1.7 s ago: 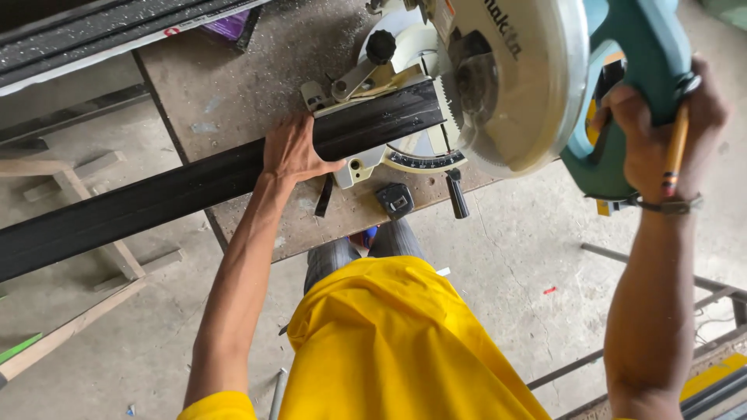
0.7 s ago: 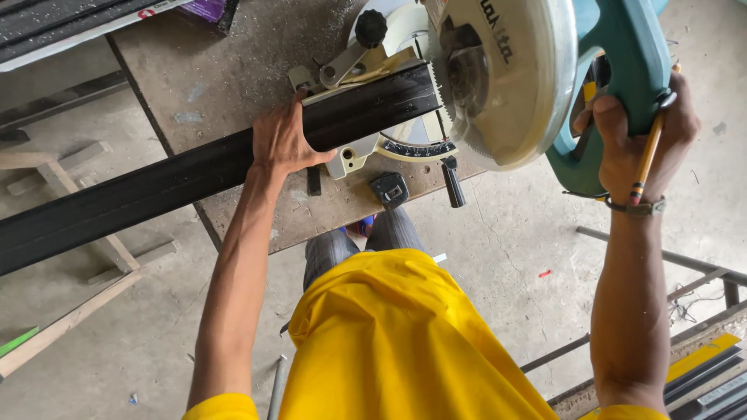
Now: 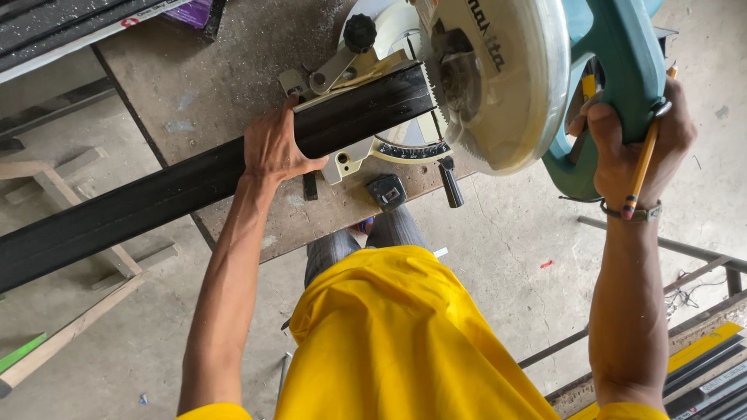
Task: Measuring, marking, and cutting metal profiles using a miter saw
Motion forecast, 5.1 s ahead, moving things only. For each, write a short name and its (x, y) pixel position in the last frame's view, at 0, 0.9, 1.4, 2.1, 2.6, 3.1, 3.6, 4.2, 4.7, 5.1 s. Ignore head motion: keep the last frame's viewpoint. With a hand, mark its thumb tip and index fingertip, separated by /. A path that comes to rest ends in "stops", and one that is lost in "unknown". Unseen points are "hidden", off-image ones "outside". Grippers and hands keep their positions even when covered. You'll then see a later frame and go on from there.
black aluminum profile: (187, 187) (184, 186) (180, 186) stops
Makita miter saw: (519, 79) (521, 79) (521, 78) (558, 66) (530, 79) (522, 86) (521, 86) (521, 85) (517, 84) (513, 83)
yellow pencil: (645, 157) (671, 179) (668, 180) (701, 178) (700, 159) (675, 171) (671, 172) (666, 175) (654, 180) (647, 182)
right hand: (594, 96)/(622, 101) (682, 102)/(607, 106) (679, 100)/(606, 107) (731, 38)/(664, 42) (699, 83)/(609, 102) (678, 98)/(593, 121) (673, 100)/(591, 125) (670, 104)/(588, 127) (657, 114)/(584, 118) (653, 117)/(581, 116)

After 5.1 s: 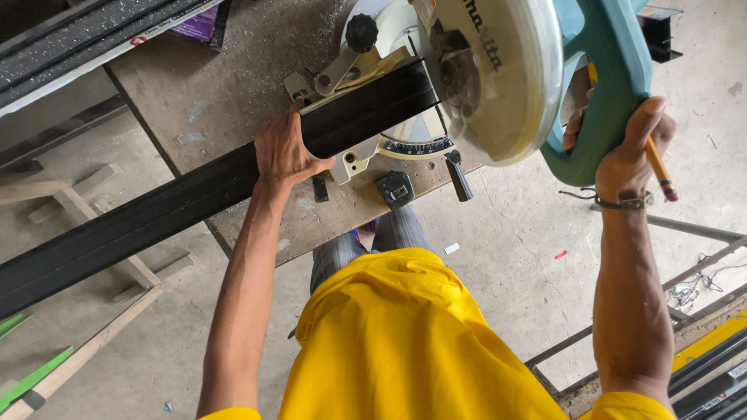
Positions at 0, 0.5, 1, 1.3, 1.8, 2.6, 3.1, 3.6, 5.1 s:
black aluminum profile: (190, 197) (188, 197) (188, 196) (186, 196) (182, 197) (181, 196) (173, 200) (155, 231) (179, 235)
Makita miter saw: (516, 76) (515, 75) (517, 76) (520, 77) (526, 77) (531, 75) (549, 68) (499, 141) (499, 141)
yellow pencil: (658, 166) (653, 166) (652, 168) (647, 169) (633, 174) (639, 157) (525, 203) (440, 238) (414, 280)
black tape measure: (396, 189) (396, 189) (396, 189) (396, 189) (396, 189) (396, 189) (396, 189) (396, 189) (420, 265)
left hand: (332, 158)/(300, 102) (333, 157)/(299, 102) (334, 157)/(300, 101) (333, 158)/(299, 102) (333, 157)/(299, 101) (338, 157)/(300, 101) (331, 166)/(293, 97) (310, 200)/(280, 154) (355, 273)/(343, 266)
right hand: (660, 100)/(587, 104) (656, 102)/(584, 110) (656, 102)/(581, 108) (653, 105)/(579, 108) (639, 112)/(572, 128) (624, 137)/(564, 123) (698, 151)/(660, 157) (447, 212)/(441, 195) (412, 302)/(399, 259)

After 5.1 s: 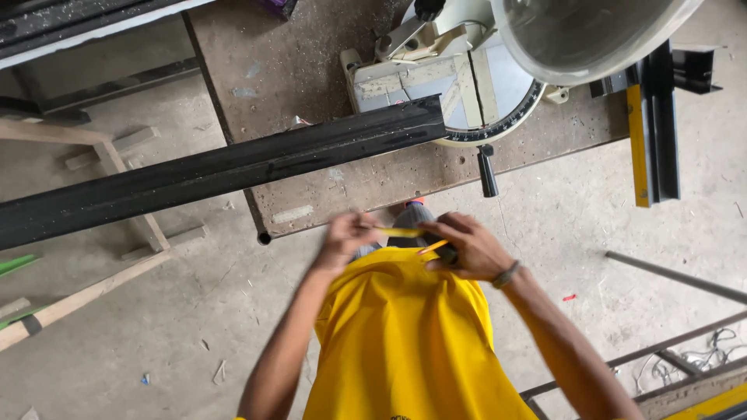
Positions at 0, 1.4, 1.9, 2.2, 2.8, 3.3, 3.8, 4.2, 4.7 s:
yellow pencil: (434, 246) (565, 136) (539, 133) (538, 132) (536, 133) (532, 130) (528, 133) (522, 132) (520, 129)
black tape measure: (439, 243) (579, 138) (553, 139) (552, 138) (555, 135) (553, 131) (551, 132) stops
left hand: (375, 235)/(364, 228) (155, 224)/(167, 222) (153, 221)/(150, 219) (156, 221)/(153, 220) (164, 222)/(159, 229) (166, 219)/(159, 221) stops
right hand: (429, 267)/(423, 223) (561, 144)/(549, 130) (544, 155)/(524, 130) (544, 153)/(524, 128) (557, 142)/(533, 129) (557, 139)/(545, 129) (556, 147)/(553, 141) (564, 149)/(563, 143) (566, 131)/(571, 121)

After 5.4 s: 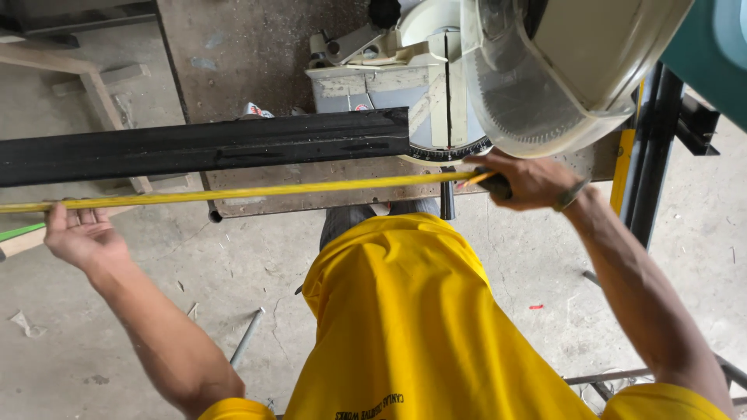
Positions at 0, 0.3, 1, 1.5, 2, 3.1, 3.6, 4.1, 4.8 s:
black aluminum profile: (169, 150) (169, 150) (169, 150) (132, 152) (213, 297) outside outside outside outside
yellow pencil: (476, 178) (394, 215) (366, 180) (371, 232) (328, 407) outside outside outside outside
black tape measure: (495, 184) (415, 221) (367, 198) (367, 186) (367, 186) hidden hidden hidden hidden
left hand: (60, 207)/(56, 200) (175, 196)/(179, 191) (196, 200)/(155, 170) (122, 190)/(120, 130) (215, 370)/(280, 330) outside outside outside outside
right hand: (489, 188)/(465, 161) (411, 227)/(387, 197) (358, 210)/(375, 191) (359, 227)/(377, 214) (300, 417)/(343, 382) outside outside outside outside

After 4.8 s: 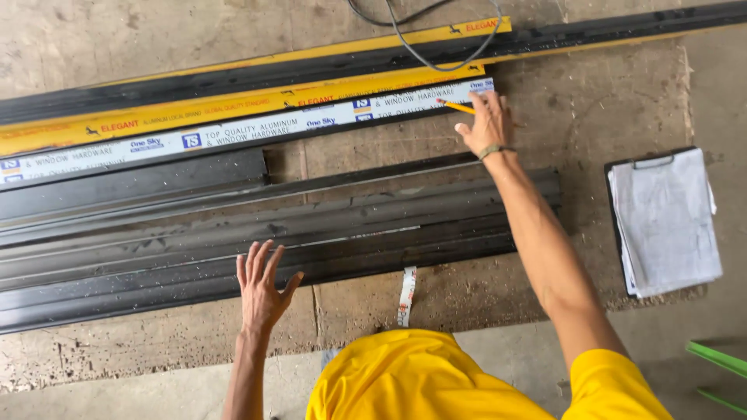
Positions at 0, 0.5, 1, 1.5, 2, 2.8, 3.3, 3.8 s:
yellow pencil: (463, 108) (470, 93) (481, 78) (495, 67) (467, 82) (422, 105) (426, 107) (465, 159)
yellow-wrapped aluminum profile: (198, 117) (198, 117) (198, 117) (229, 116) (231, 122) (206, 137) (202, 140) (185, 166)
white-labeled aluminum profile: (198, 140) (198, 146) (205, 152) (4, 186) stops
left hand: (303, 274)/(281, 246) (279, 199)/(271, 181) (275, 125)/(268, 101) (272, 126)/(257, 91) (252, 124)/(255, 108) (265, 162)/(243, 108) (258, 146)/(221, 107) (99, 174)/(116, 161)
right hand: (461, 127)/(469, 96) (465, 123)/(473, 88) (468, 85)/(490, 76) (475, 87)/(495, 80) unknown

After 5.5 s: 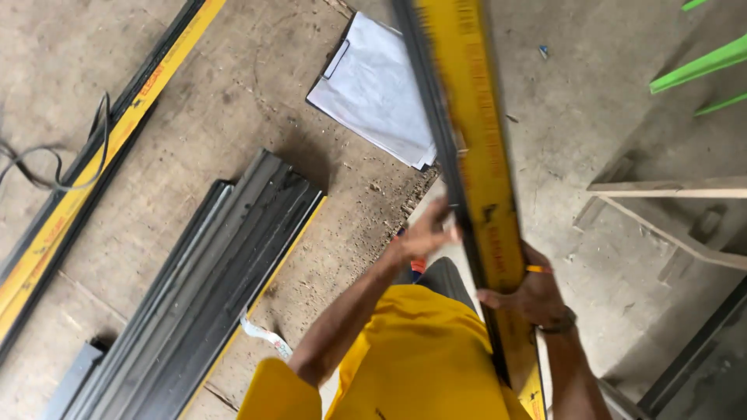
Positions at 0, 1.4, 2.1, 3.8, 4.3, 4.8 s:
yellow pencil: (537, 268) hidden hidden outside outside outside
yellow-wrapped aluminum profile: (479, 175) outside outside outside outside outside
clipboard with white papers: (376, 91) hidden outside outside stops
right hand: (490, 304)/(504, 251) outside outside outside outside outside

